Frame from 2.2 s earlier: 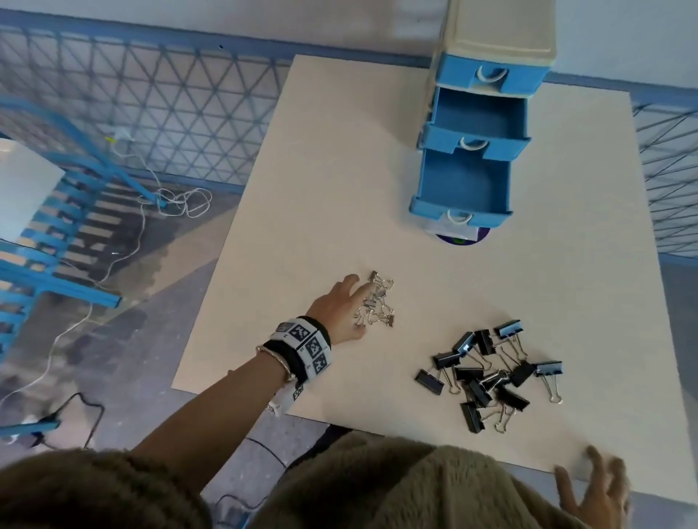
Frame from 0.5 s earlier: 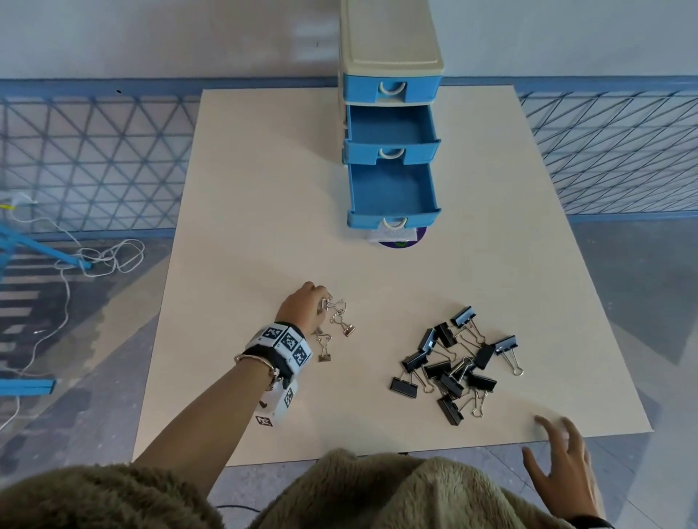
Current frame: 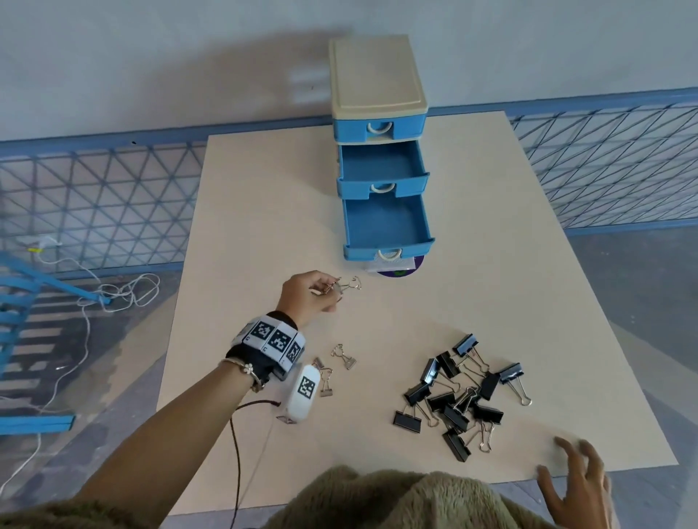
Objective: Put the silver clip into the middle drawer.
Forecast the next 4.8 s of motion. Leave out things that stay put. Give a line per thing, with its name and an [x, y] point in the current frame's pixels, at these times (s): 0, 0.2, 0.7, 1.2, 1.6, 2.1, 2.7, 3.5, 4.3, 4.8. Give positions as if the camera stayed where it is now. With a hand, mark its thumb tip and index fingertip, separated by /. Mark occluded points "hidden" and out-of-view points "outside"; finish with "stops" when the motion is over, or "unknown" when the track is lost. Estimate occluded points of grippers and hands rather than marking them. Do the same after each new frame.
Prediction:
bunch of small silver binder clips: [344, 287] [352, 254] [373, 169] stops
bunch of small silver binder clips: [330, 369] [330, 369] [330, 369] [330, 369] [326, 371] [323, 375] [332, 374] [349, 356] [357, 361] [338, 362]

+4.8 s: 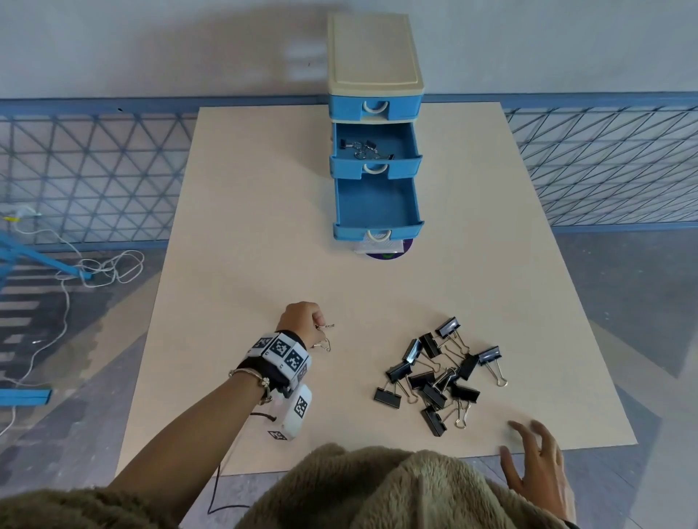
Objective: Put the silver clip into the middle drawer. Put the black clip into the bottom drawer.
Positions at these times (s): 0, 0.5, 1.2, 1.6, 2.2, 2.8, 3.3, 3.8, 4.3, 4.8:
bunch of small silver binder clips: [323, 338] [315, 317] [352, 202] [367, 158] [367, 158] [367, 158] hidden hidden hidden hidden
blue plastic drawer: [375, 153] [375, 153] [375, 153] [375, 153] hidden hidden hidden [372, 132] stops
left hand: [317, 334]/[324, 330] [318, 314]/[321, 307] unknown

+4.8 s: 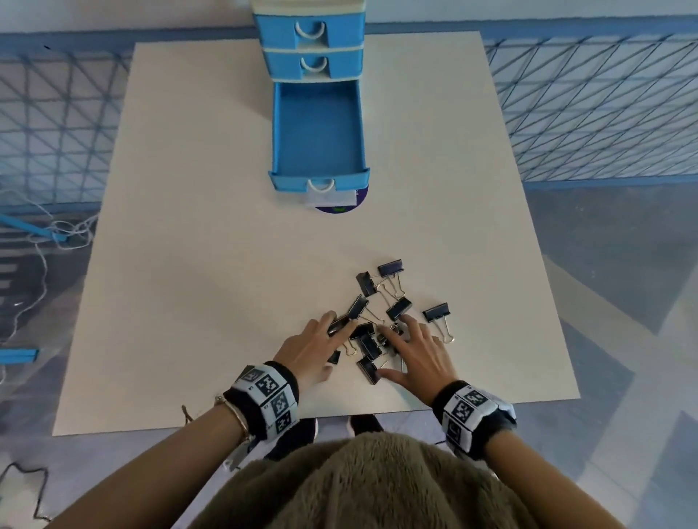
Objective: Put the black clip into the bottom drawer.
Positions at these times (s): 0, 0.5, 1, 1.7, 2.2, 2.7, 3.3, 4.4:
pair of black binder clips: [335, 341] [322, 331] [316, 325] [291, 182] [298, 143] stops
pair of black binder clips: [393, 335] [395, 320] [398, 319] [408, 314] [382, 197] [306, 123] [300, 113] [300, 113]
black binder clip: [357, 307] [357, 307] [357, 307] [357, 307] [357, 307] [357, 307] [348, 303] [311, 293]
black binder clip: [366, 284] [366, 284] [366, 284] [366, 284] [366, 284] [366, 284] [351, 271] [317, 269]
pair of black binder clips: [395, 288] [395, 288] [395, 288] [395, 288] [395, 288] [395, 288] [395, 288] [388, 265]
left hand: [330, 362]/[356, 314] [318, 347]/[325, 310] [316, 344]/[317, 308] [304, 202]/[287, 168] [281, 168]/[290, 153] [311, 291]/[330, 283] [324, 326]/[341, 303] [308, 300]/[317, 281]
right hand: [374, 384]/[382, 332] [396, 345]/[387, 310] [401, 330]/[391, 311] [399, 314]/[391, 301] [383, 193]/[379, 180] [313, 107]/[313, 90] [385, 164]/[370, 159] [393, 289]/[385, 270]

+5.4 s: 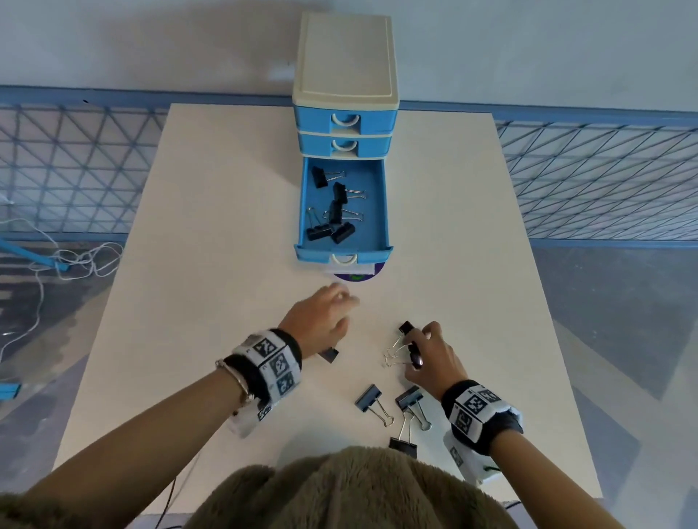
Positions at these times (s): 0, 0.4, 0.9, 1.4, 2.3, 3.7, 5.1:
black binder clip: [328, 353] [333, 358] [348, 392] [376, 385] [336, 305] hidden hidden
pair of black binder clips: [411, 342] [410, 247] [333, 184] stops
black binder clip: [369, 398] [369, 398] [369, 398] [382, 411] [338, 312] [326, 219] [326, 219]
pair of black binder clips: [406, 423] [406, 423] [406, 423] [406, 423] [399, 384] [378, 291] [372, 219]
black binder clip: [453, 394] [453, 394] [453, 394] [453, 394] [453, 394] hidden [405, 375]
left hand: [344, 318]/[357, 299] [297, 405]/[317, 384] [338, 397]/[352, 383] [355, 406]/[377, 395] [337, 319]/[347, 302] [314, 370]/[330, 363] [381, 378]/[398, 373]
right hand: [411, 368]/[406, 344] [399, 275]/[399, 248] [361, 216]/[353, 183] [401, 413]/[404, 371] [404, 408]/[398, 393] [375, 301]/[376, 287] [422, 287]/[413, 268]

